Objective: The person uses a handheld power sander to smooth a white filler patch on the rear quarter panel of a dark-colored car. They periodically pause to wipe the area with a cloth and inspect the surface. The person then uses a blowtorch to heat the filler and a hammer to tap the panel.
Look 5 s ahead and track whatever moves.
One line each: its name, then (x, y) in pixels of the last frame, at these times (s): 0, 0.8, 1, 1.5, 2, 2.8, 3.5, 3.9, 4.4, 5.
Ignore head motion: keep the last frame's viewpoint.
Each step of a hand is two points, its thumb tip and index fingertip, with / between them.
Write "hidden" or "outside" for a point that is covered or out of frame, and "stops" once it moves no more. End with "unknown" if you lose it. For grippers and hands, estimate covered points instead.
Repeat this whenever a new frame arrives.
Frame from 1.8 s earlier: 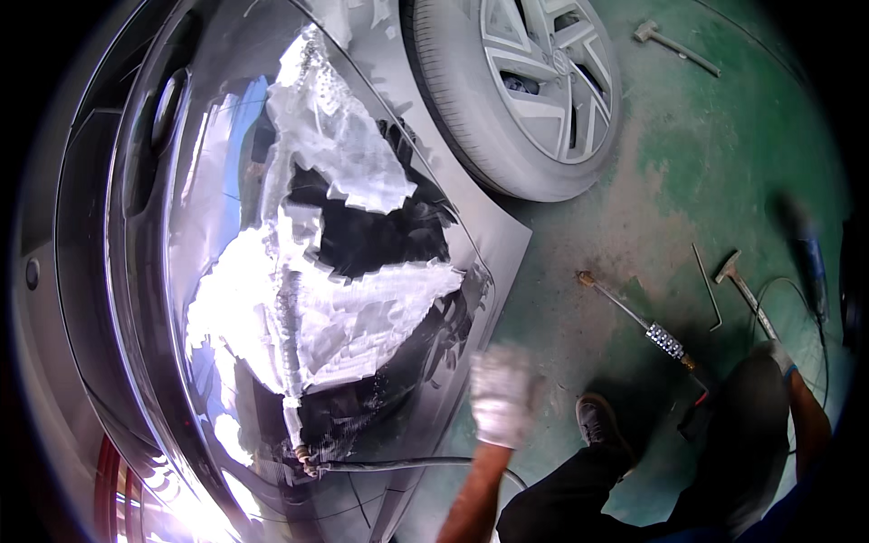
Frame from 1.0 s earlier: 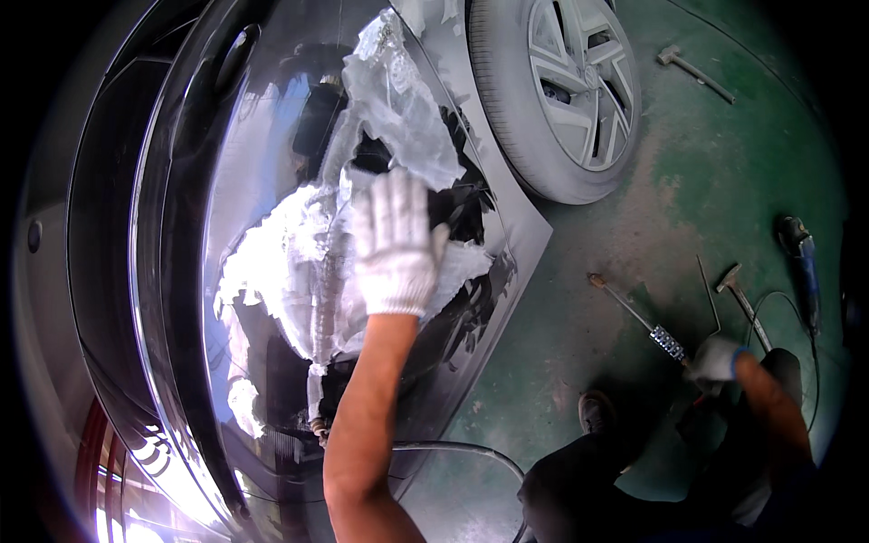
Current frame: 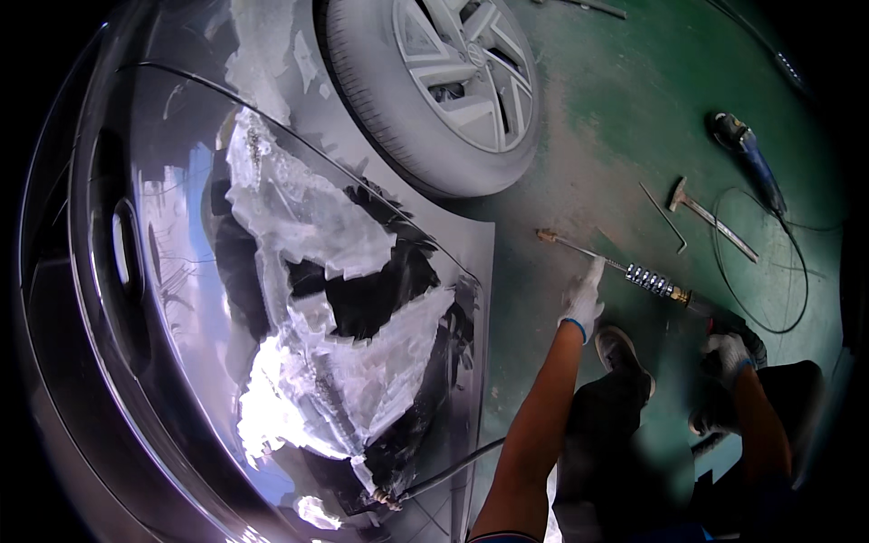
slide hammer dent puller gun: (649, 281) (649, 357) (650, 350) (648, 359) (650, 370) (637, 347) (638, 330) (633, 323) (647, 359) (634, 337)
left hand: (596, 256)/(590, 267) (513, 241)/(554, 257) (512, 242)/(554, 255) (529, 256)/(569, 261) (595, 277)/(599, 254) (379, 207)/(396, 228) (384, 197)/(401, 209) (383, 194)/(399, 207) (587, 283)/(599, 272) (496, 258)/(529, 249)
right hand: (709, 346)/(708, 344) (752, 462)/(735, 444) (750, 469)/(735, 444) (746, 471)/(736, 441) (746, 475)/(739, 439) (742, 474)/(734, 429) (753, 454)/(727, 444) (753, 454)/(726, 445) (748, 436)/(724, 401) (745, 439)/(719, 414)

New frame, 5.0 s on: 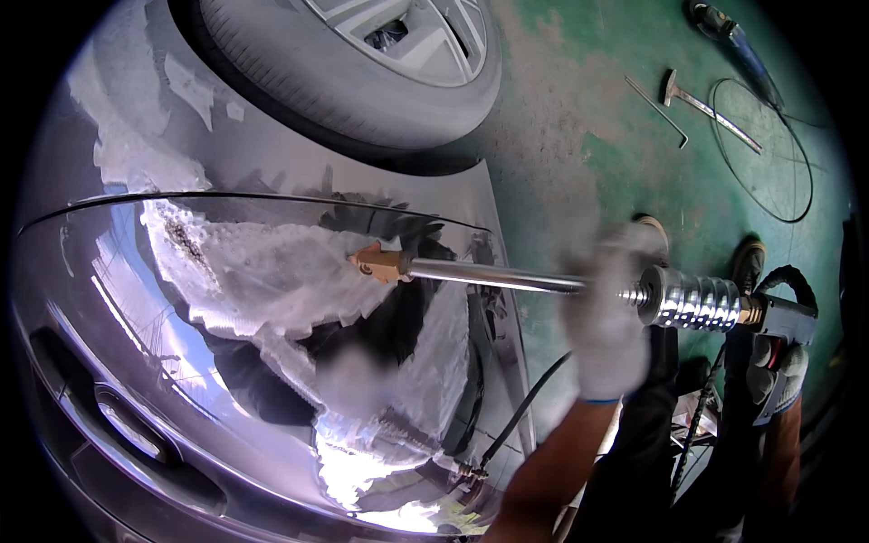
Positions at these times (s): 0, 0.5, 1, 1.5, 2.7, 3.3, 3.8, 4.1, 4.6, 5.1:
slide hammer dent puller gun: (693, 300) (697, 306) (708, 309) (696, 292) (694, 291) (701, 295) (697, 299) (696, 297) (700, 295) (699, 304)
left hand: (542, 252)/(570, 223) (370, 212)/(388, 230) (376, 229)/(398, 240) (374, 200)/(394, 215) (573, 234)/(589, 209) (355, 199)/(374, 216) (362, 216)/(377, 232) (435, 242)/(465, 220) (649, 243)/(657, 218) (342, 227)/(385, 219)
right hand: (783, 358)/(759, 332) (776, 359)/(761, 322) (774, 341)/(756, 321) (780, 361)/(759, 337) (790, 355)/(765, 329) (786, 361)/(763, 351) (781, 361)/(763, 350) (779, 357)/(762, 318) (782, 361)/(761, 327) (777, 369)/(760, 322)

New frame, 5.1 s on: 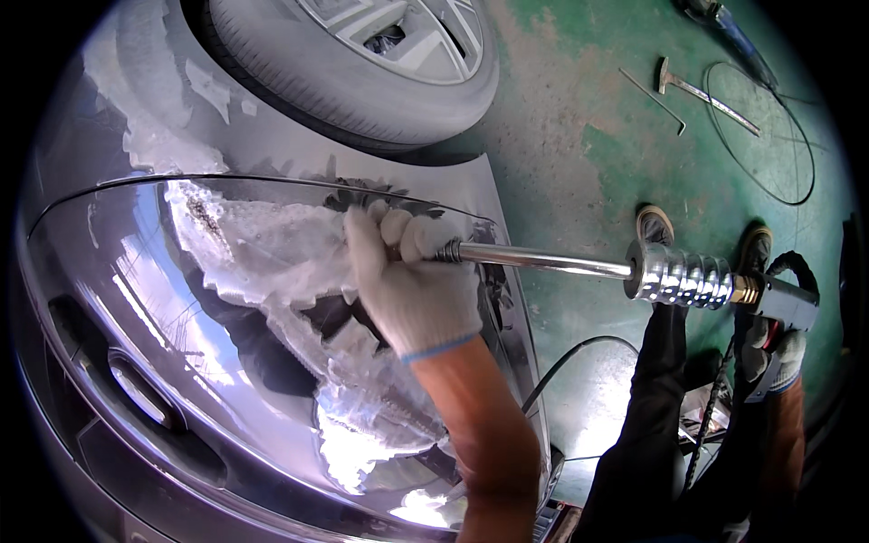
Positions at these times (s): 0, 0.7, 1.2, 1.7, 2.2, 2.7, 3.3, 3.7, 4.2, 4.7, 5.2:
slide hammer dent puller gun: (684, 277) (702, 195) (703, 0) (679, 9) (690, 14) (675, 24) (652, 150) (654, 141) (654, 139) (655, 143) (675, 153)
left hand: (339, 225)/(373, 215) (332, 202)/(237, 191) (370, 200)/(294, 187) (421, 238)/(367, 228) (402, 225)/(340, 220) (421, 182)/(349, 191) (551, 152)/(579, 133) (552, 143)/(583, 129) (577, 149)/(587, 125) (528, 151)/(571, 123) (485, 136)/(533, 124)
right hand: (786, 348)/(765, 300) (778, 274)/(752, 262) (800, 179)/(747, 125) (792, 180)/(766, 160) (797, 184)/(767, 168) (803, 176)/(766, 158) (785, 206)/(753, 182) (788, 196)/(757, 179) (782, 193)/(750, 165) (786, 201)/(748, 175) (792, 222)/(763, 194)

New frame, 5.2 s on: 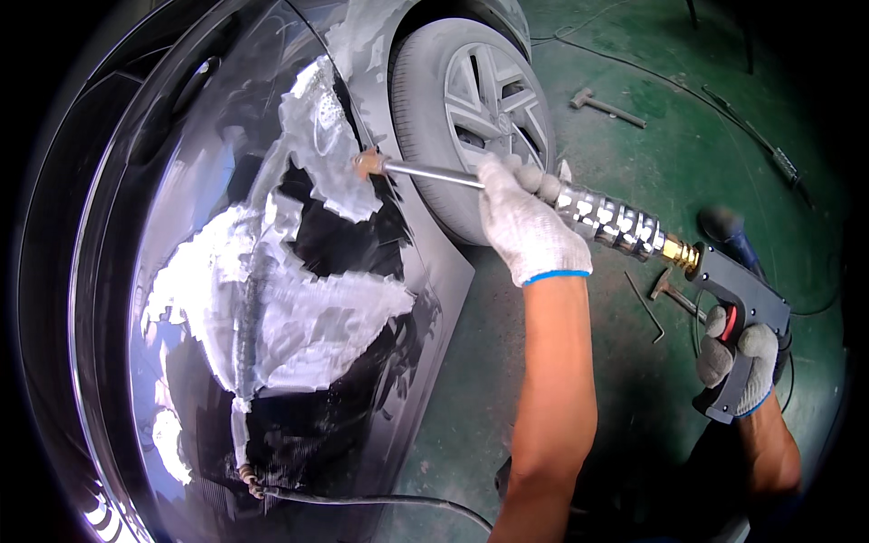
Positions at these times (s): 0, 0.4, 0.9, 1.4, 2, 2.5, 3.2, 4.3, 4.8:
slide hammer dent puller gun: (611, 223) (596, 214) (598, 212) (594, 213) (647, 188) (679, 151) (642, 218) (607, 253) (603, 247)
left hand: (477, 160)/(509, 165) (483, 147)/(503, 149) (521, 148)/(540, 159) (486, 153)/(516, 157) (551, 117)/(576, 126) (386, 231)/(356, 182) (481, 156)/(543, 140) (523, 189)/(538, 195) (502, 193)/(530, 199)
right hand: (745, 345)/(713, 319) (736, 333)/(704, 314) (737, 330)/(701, 300) (737, 338)/(699, 311) (778, 334)/(745, 318) (776, 332)/(745, 325) (779, 341)/(745, 325) (747, 369)/(713, 322) (748, 356)/(715, 319)

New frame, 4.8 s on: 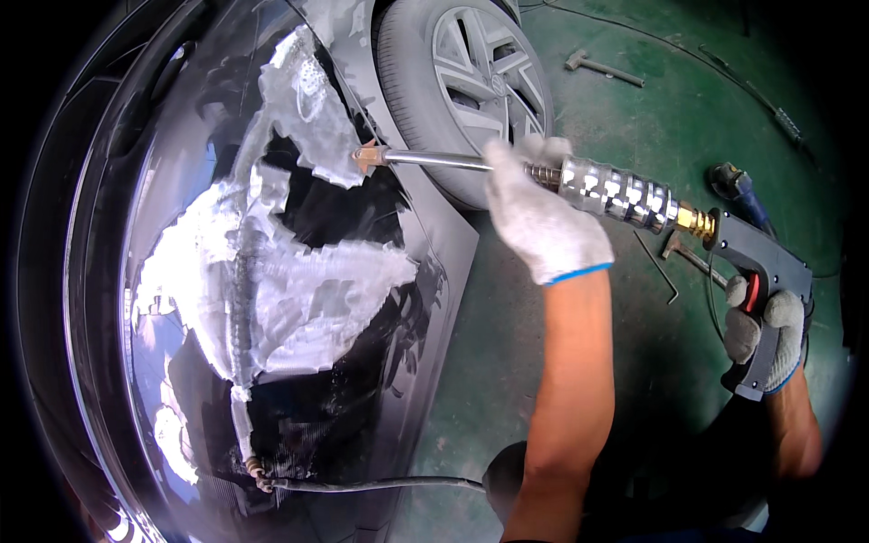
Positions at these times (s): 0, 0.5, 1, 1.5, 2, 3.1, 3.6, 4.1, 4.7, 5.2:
slide hammer dent puller gun: (616, 194) (619, 197) (623, 203) (608, 197) (621, 211) (616, 205) (618, 206) (682, 203) (623, 396) (617, 395)
left hand: (504, 141)/(535, 146) (478, 142)/(513, 148) (486, 146)/(516, 154) (519, 135)/(543, 142) (458, 150)/(492, 149) (495, 140)/(524, 146) (499, 149)/(543, 153) (490, 133)/(548, 127) (579, 374)/(584, 377) (372, 216)/(342, 157)
right hand: (772, 311)/(736, 272) (772, 321)/(739, 286) (774, 318)/(742, 278) (776, 318)/(736, 270) (773, 322)/(737, 278) (771, 319)/(737, 275) (774, 312)/(737, 276) (815, 293)/(778, 268) (700, 398)/(693, 405) (702, 280)/(696, 249)

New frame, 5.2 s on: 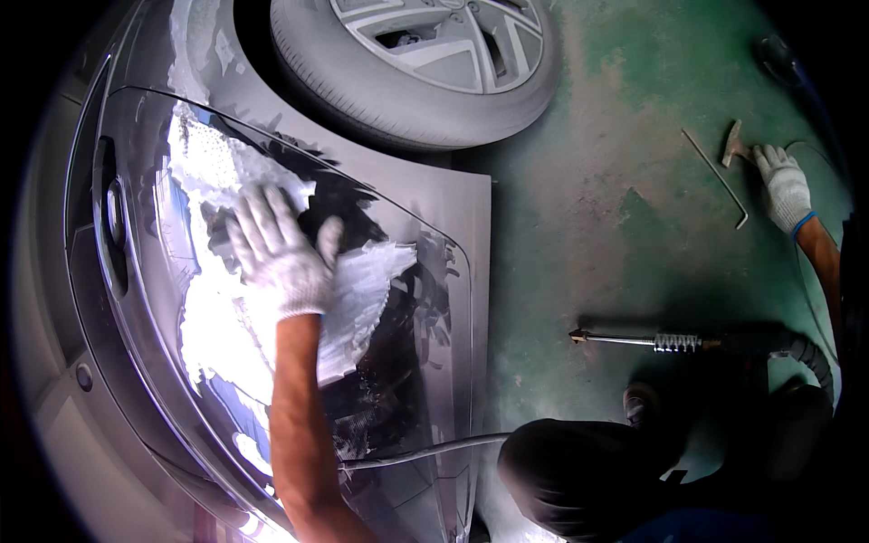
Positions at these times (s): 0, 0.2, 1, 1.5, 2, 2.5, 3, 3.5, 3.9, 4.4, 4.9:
metal body hammer with chisel head: (754, 156) (753, 153) (495, 123) (427, 217) (382, 209) (376, 217) (388, 197) (381, 206) (394, 204) (466, 193) (436, 230)
left hand: (342, 217)/(283, 181) (332, 208)/(264, 186) (337, 189)/(270, 165) (380, 254)/(333, 220) (385, 282)/(345, 240) unknown
right hand: (776, 187)/(763, 144) (764, 167)/(757, 145) (358, 83)/(397, 100) (426, 254)/(445, 248) (379, 234)/(404, 220) (374, 243)/(403, 227) (378, 228)/(409, 216) (368, 236)/(399, 222) (390, 232)/(416, 216) (442, 214)/(458, 210) (426, 252)/(445, 252)

